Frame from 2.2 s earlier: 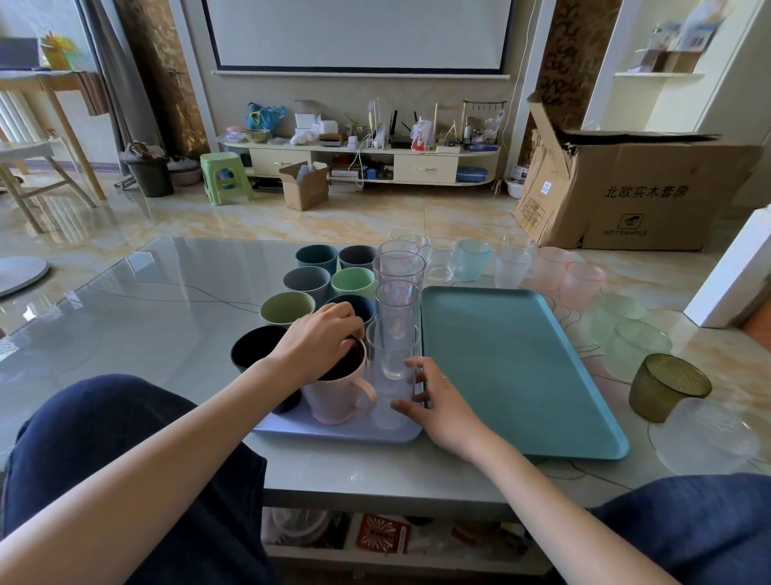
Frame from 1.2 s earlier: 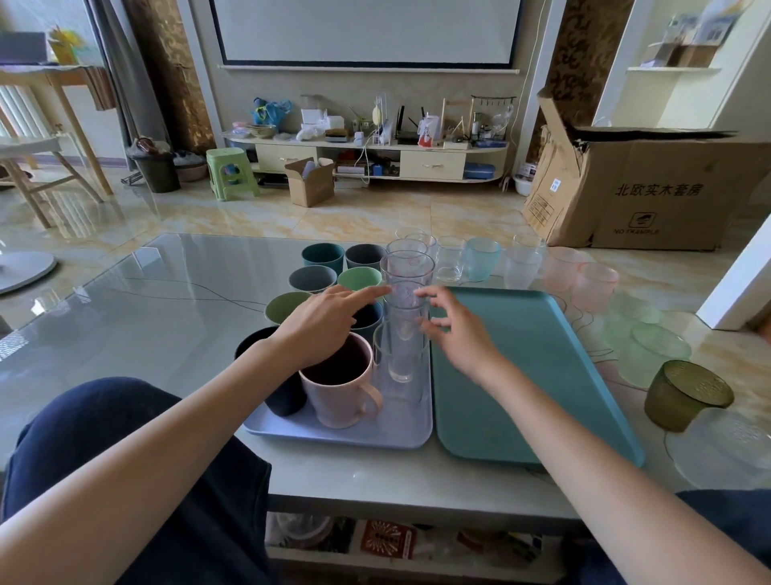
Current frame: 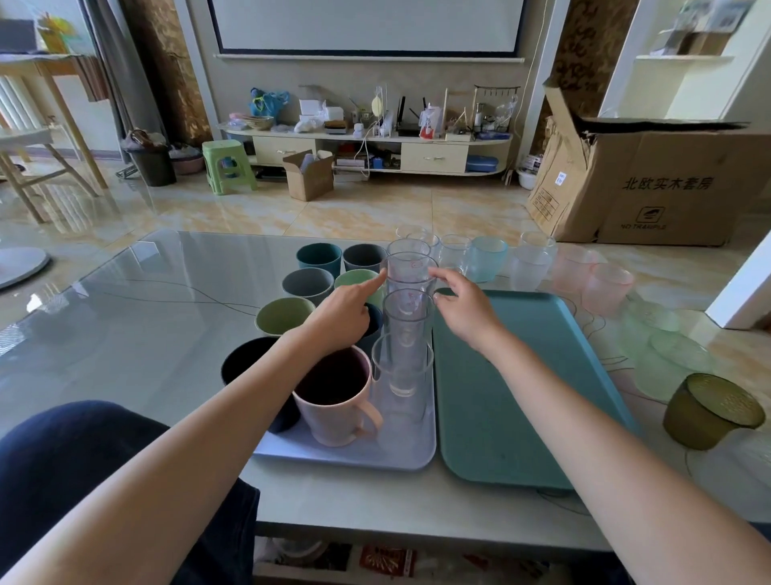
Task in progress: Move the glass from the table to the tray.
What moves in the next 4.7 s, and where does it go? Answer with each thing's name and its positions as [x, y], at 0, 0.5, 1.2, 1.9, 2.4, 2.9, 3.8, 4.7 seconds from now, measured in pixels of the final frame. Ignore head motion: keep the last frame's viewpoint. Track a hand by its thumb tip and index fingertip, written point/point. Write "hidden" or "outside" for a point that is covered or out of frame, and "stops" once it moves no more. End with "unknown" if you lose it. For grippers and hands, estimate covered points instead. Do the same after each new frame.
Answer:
clear glass with dark rim: hidden hidden hidden hidden [456, 242] [461, 278] stops
clear drinking glass: hidden hidden hidden hidden [413, 247] [406, 232] [502, 282] [463, 319]
left hand: [359, 306]/[386, 265] [353, 302]/[383, 269] [401, 200]/[426, 202] [406, 253]/[421, 213] [405, 250]/[419, 224] [400, 238]/[410, 212] [500, 300]/[521, 253] [462, 331]/[490, 292]
right hand: [439, 293]/[427, 267] [443, 302]/[431, 271] [510, 279]/[500, 269] [410, 250]/[418, 219] [444, 232]/[464, 203] [447, 274]/[465, 236] [548, 320]/[560, 294] [537, 338]/[543, 307]

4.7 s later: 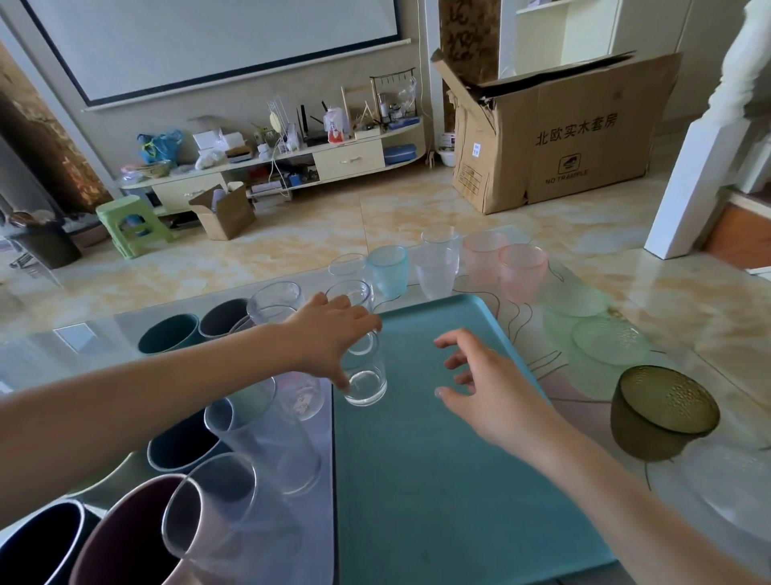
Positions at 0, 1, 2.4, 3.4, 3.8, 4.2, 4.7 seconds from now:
clear drinking glass: [349, 270] [356, 277] [382, 412] [365, 435] stops
clear drinking glass: [438, 239] [438, 239] [438, 239] [438, 239] [440, 242] [441, 245] [442, 183]
light blue textured cup: [388, 271] [388, 271] [388, 271] [388, 271] [388, 271] [393, 268] [378, 199]
left hand: [357, 386]/[383, 324] [350, 284]/[354, 283] [344, 364]/[375, 336] [360, 302]/[368, 302] [397, 270]/[398, 235] [397, 277]/[400, 243] [395, 216]/[386, 162]
right hand: [434, 381]/[433, 338] [443, 381]/[435, 350] [355, 450]/[381, 367] [424, 342]/[417, 284] [426, 237]/[438, 204] [418, 248]/[428, 235] [421, 176]/[430, 150]

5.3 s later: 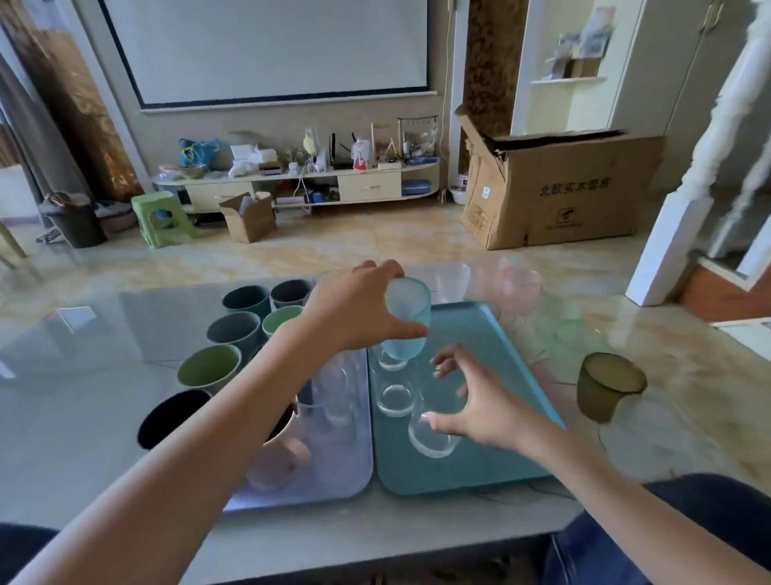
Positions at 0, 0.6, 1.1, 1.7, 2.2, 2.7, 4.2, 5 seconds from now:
clear drinking glass: [436, 416] [405, 441] stops
light blue textured cup: [406, 317] [391, 331] [449, 350] [451, 317] [430, 308] stops
light green textured cup: [576, 351] [576, 351] [576, 351] [576, 351] [576, 351] [576, 351] [437, 325] [440, 322]
dark olive textured cup: [608, 386] [608, 386] [608, 386] [608, 386] [608, 386] [608, 386] [530, 372] [524, 383]
left hand: [431, 328]/[406, 269] [414, 340]/[389, 285] [464, 377]/[452, 306] [424, 366]/[422, 349] [426, 364]/[421, 351] [433, 357]/[415, 341] [445, 348]/[454, 337] [450, 337]/[456, 331]
right hand: [421, 415]/[433, 365] [386, 460]/[393, 377] [420, 387]/[444, 337] [434, 331]/[454, 309] [415, 321]/[435, 303] [493, 337]/[489, 316] [510, 375]/[528, 338] [507, 385]/[517, 345]

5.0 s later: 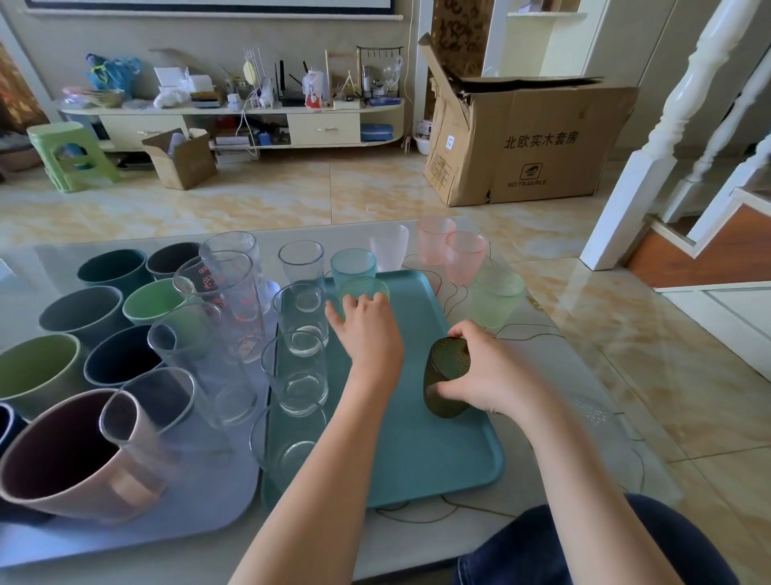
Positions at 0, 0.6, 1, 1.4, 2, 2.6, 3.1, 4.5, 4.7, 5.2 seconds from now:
dark olive textured cup: [449, 376] [444, 373] [392, 347] [357, 355] [364, 356] stops
frosted white textured cup: [590, 437] [590, 437] [590, 437] [590, 437] [590, 437] [590, 437] [552, 421] [374, 420] [372, 422] [364, 427]
left hand: [371, 318]/[381, 310] [371, 319]/[378, 309] [312, 356]/[316, 323] [303, 371]/[316, 348] [301, 371]/[321, 344] [338, 408]/[329, 375] [318, 459]/[312, 387] [319, 454]/[276, 387] [316, 428]/[291, 369] [386, 247]/[393, 222]
right hand: [426, 383]/[445, 332] [422, 383]/[436, 326] [371, 369]/[393, 289] [340, 378]/[364, 310] [345, 377]/[367, 304] [454, 373]/[478, 308] [520, 446]/[535, 369] [341, 482]/[342, 370] [342, 445]/[352, 359] [466, 273]/[490, 235]

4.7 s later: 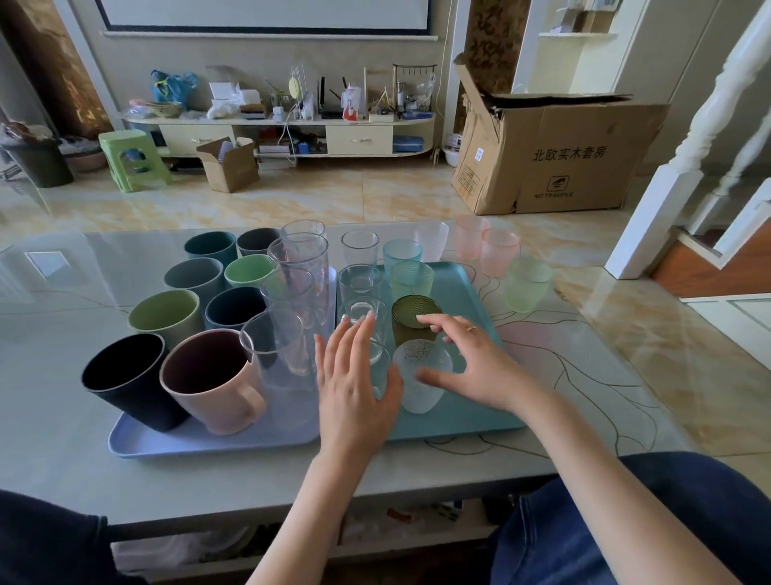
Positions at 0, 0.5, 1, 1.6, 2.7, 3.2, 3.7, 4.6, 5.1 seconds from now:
pink textured cup: [499, 252] [499, 252] [499, 252] [481, 226] [445, 256] stops
pink textured cup: [470, 238] [470, 238] [468, 232] [451, 206] [426, 191] [430, 186] [433, 187] [511, 224] [557, 279]
frosted white textured cup: [431, 240] hidden hidden [431, 227] [397, 217] [402, 216] [405, 222] [461, 263] [475, 322]
light green textured cup: [526, 285] [526, 285] [526, 285] [526, 285] [526, 285] [522, 282] [459, 273] stops
left hand: [389, 361]/[369, 317] [439, 232]/[444, 212] [440, 239]/[455, 218] [442, 207]/[444, 203] [412, 196]/[415, 197] [422, 194]/[426, 200] [420, 206]/[421, 204] [473, 234]/[491, 221] [473, 322]/[505, 301]
right hand: [411, 372]/[414, 315] [504, 258]/[525, 228] [470, 253]/[478, 215] [461, 230]/[488, 202] [422, 272]/[443, 231] [504, 290]/[520, 259] [448, 288]/[462, 228] [479, 241]/[527, 186] [529, 284]/[576, 248]

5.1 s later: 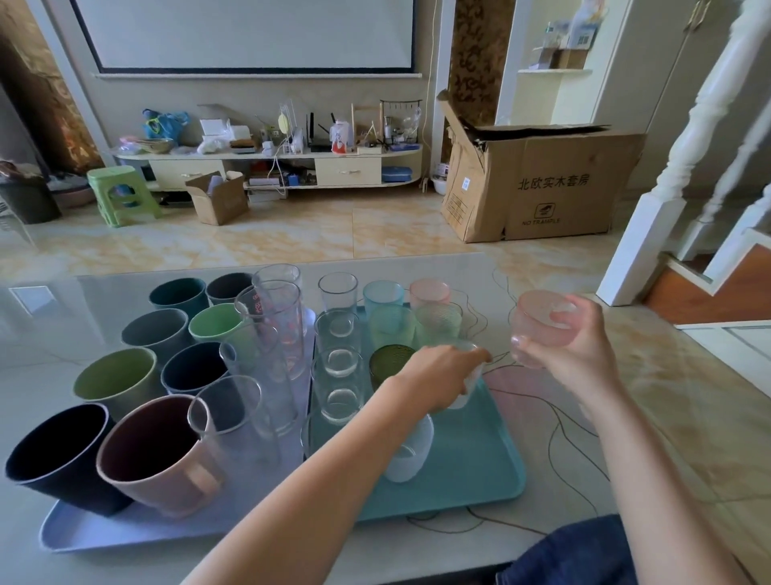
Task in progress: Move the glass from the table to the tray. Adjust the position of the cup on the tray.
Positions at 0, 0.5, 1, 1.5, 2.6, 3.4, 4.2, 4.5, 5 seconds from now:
pink textured cup: [543, 328] [519, 359] [493, 419] [463, 430] [523, 438] stops
frosted white textured cup: [458, 375] [450, 371] [514, 378] stops
teal plastic tray: [411, 400] [411, 400] [411, 400] [411, 400] [408, 398] [466, 395] [454, 405] stops
left hand: [457, 375]/[490, 351] [439, 375]/[474, 348] [405, 364]/[444, 346] [328, 377]/[363, 358] [300, 457]/[308, 424] [334, 398]/[354, 383] [357, 302]/[376, 302] [369, 286]/[396, 294] [384, 286]/[408, 296]
right hand: [514, 334]/[562, 294] [498, 375]/[526, 324] [493, 450]/[484, 379] [462, 470]/[450, 388] [501, 418]/[504, 430] [558, 430]/[563, 440] [557, 296]/[542, 299] [546, 283]/[520, 285] [521, 279]/[492, 284]

